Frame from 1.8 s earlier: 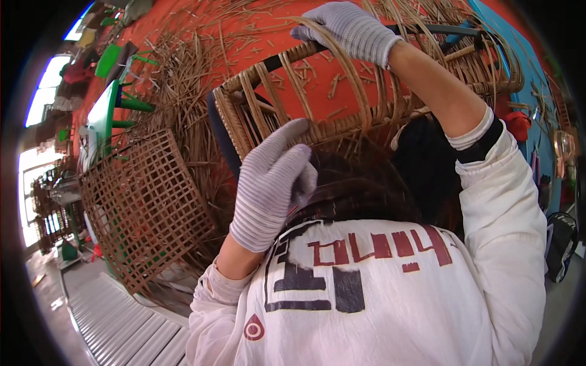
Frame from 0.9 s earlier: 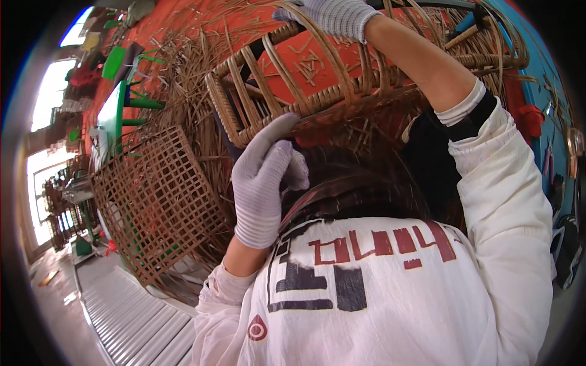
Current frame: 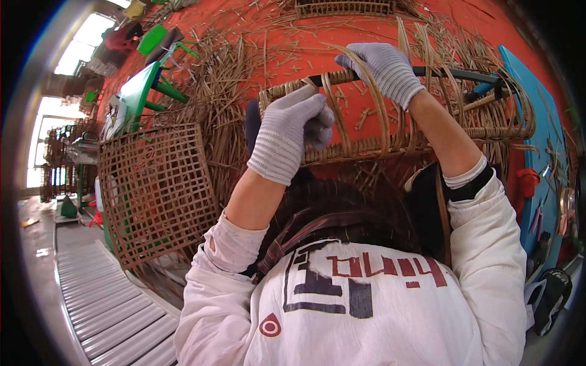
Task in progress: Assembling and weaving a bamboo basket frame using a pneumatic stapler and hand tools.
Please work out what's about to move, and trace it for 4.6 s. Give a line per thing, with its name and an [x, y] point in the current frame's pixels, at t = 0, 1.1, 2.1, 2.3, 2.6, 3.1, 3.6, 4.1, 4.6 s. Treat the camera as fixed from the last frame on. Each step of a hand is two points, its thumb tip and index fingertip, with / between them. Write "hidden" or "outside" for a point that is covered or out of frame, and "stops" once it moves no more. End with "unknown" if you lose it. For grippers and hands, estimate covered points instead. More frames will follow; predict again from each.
woven basket with black metal frame: [389, 124] [391, 117] [382, 109] [382, 109] [383, 108] [392, 107] [390, 109] [390, 110] [403, 123]
left hand: [316, 94]/[323, 101] [289, 102]/[281, 92] [326, 178]/[315, 154] [330, 176]/[319, 151] [338, 182]/[335, 157] [344, 146]/[346, 120] [342, 180]/[342, 153] [344, 165]/[343, 152] [309, 73]/[307, 57]
right hand: [338, 59]/[349, 63] [337, 54]/[355, 58] [341, 43]/[349, 51] [340, 42]/[351, 51] [339, 43]/[353, 52] [334, 48]/[345, 51] [335, 47]/[343, 49] [335, 47]/[344, 47] [339, 56]/[350, 62]

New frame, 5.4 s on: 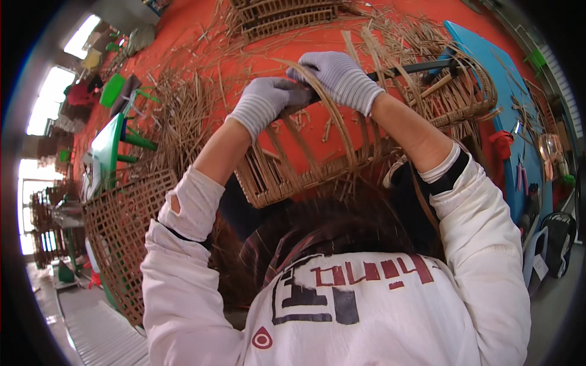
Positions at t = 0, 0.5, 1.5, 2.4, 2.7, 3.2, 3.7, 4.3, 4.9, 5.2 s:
woven basket with black metal frame: [362, 133] [366, 115] [366, 128] [351, 138] [351, 142] [355, 141] [355, 142] [362, 126] [360, 119] [357, 114]
gray pneumatic stapler: [531, 209] [531, 209] [561, 190] [331, 83] [328, 83] [335, 82] [337, 83] [505, 118] [531, 215] [531, 205]
left hand: [304, 96]/[296, 98] [275, 86]/[268, 95] [304, 87]/[298, 98] [315, 78]/[297, 86] [316, 82]/[296, 86] [317, 79]/[297, 87] [318, 81]/[298, 85] [293, 82]/[287, 87] [269, 74]/[253, 85] [263, 75]/[252, 88]
right hand: [296, 71]/[307, 74] [511, 145]/[513, 146] [568, 201]/[563, 205] [338, 106]/[367, 118] [332, 103]/[360, 117] [335, 100]/[364, 116] [331, 100]/[360, 112] [512, 112]/[493, 103] [520, 217]/[528, 223] [515, 177]/[525, 176]

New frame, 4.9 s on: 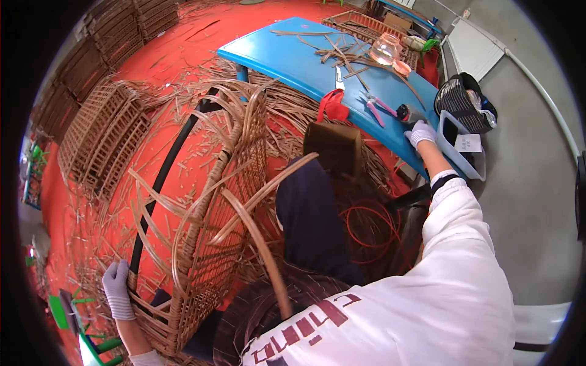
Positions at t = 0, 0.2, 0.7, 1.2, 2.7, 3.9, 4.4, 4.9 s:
woven basket with black metal frame: [201, 224] [195, 227] [187, 244] [184, 265] [202, 225] [197, 285] [202, 278] [199, 274]
pink-handled cutting pliers: [376, 108] [360, 102] [317, 67] [132, 264] [353, 91] [362, 111] stops
left hand: [121, 260]/[121, 277] [117, 268]/[121, 283] [117, 260]/[122, 261] [122, 258]/[123, 255] [131, 272]/[137, 279] [165, 270]/[158, 261] [157, 261]/[155, 252] [132, 265]/[139, 259]
right hand: [406, 133]/[418, 127] [370, 112]/[378, 99] [313, 57]/[308, 52] [154, 250]/[133, 233] [350, 96]/[365, 90] [167, 273]/[179, 257] [202, 307]/[193, 274] [136, 283]/[128, 270]

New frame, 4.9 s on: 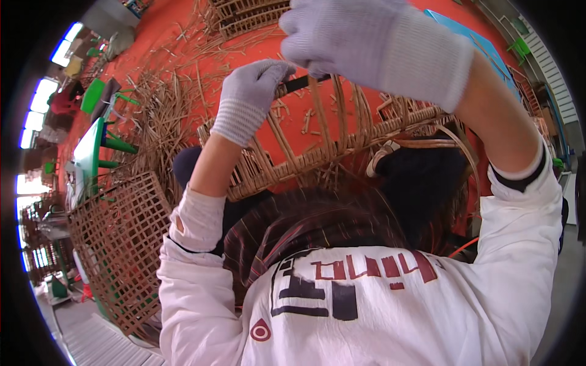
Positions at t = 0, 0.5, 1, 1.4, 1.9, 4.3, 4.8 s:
woven basket with black metal frame: [339, 128] [342, 126] [344, 127] [340, 114] [327, 99] hidden hidden
left hand: [285, 63]/[287, 69] [289, 82]/[277, 78] [284, 76]/[273, 84] [279, 71]/[268, 76] [266, 56]/[259, 60] unknown
right hand: [315, 66]/[319, 51] [277, 51]/[278, 31] [307, 111]/[307, 95] [331, 86]/[333, 76] [327, 90]/[328, 83] [321, 175]/[323, 178] [314, 177]/[317, 181]

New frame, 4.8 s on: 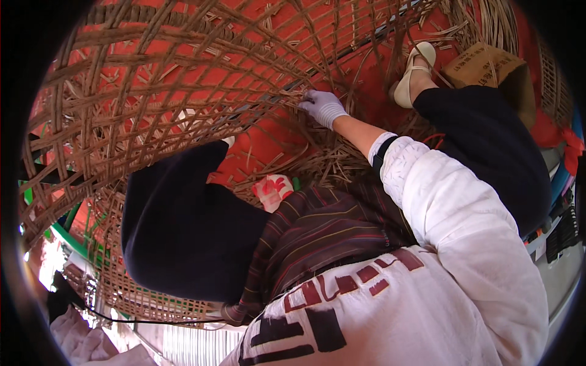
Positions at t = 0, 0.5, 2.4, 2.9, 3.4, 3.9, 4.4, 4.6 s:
woven basket with black metal frame: hidden hidden hidden hidden hidden outside outside [382, 365]
right hand: [300, 104]/[305, 102] [322, 126]/[327, 124] [327, 101]/[323, 105] [325, 102]/[332, 106] [330, 108]/[336, 108] [306, 179]/[303, 161] outside outside

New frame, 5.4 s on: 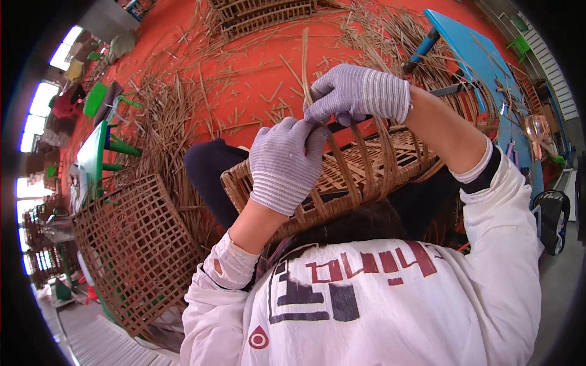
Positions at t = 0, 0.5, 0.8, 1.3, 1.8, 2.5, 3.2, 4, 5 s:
woven basket with black metal frame: [357, 165] [354, 161] [362, 150] [376, 148] [375, 144] [374, 145] [352, 160] [349, 161] [350, 167]
left hand: [319, 133]/[313, 127] [299, 144]/[295, 127] [305, 144]/[299, 131] [322, 139]/[301, 143] [323, 140]/[302, 140] [326, 136]/[304, 137] [282, 123]/[290, 117] [275, 120]/[285, 116] [314, 140]/[303, 125]
right hand: [310, 115]/[317, 112] [302, 110]/[309, 107] [297, 101]/[310, 105] [300, 111]/[313, 113] [300, 114]/[315, 111] [302, 107]/[319, 106] [299, 107]/[307, 104] [290, 106]/[304, 99] [335, 145]/[332, 144]

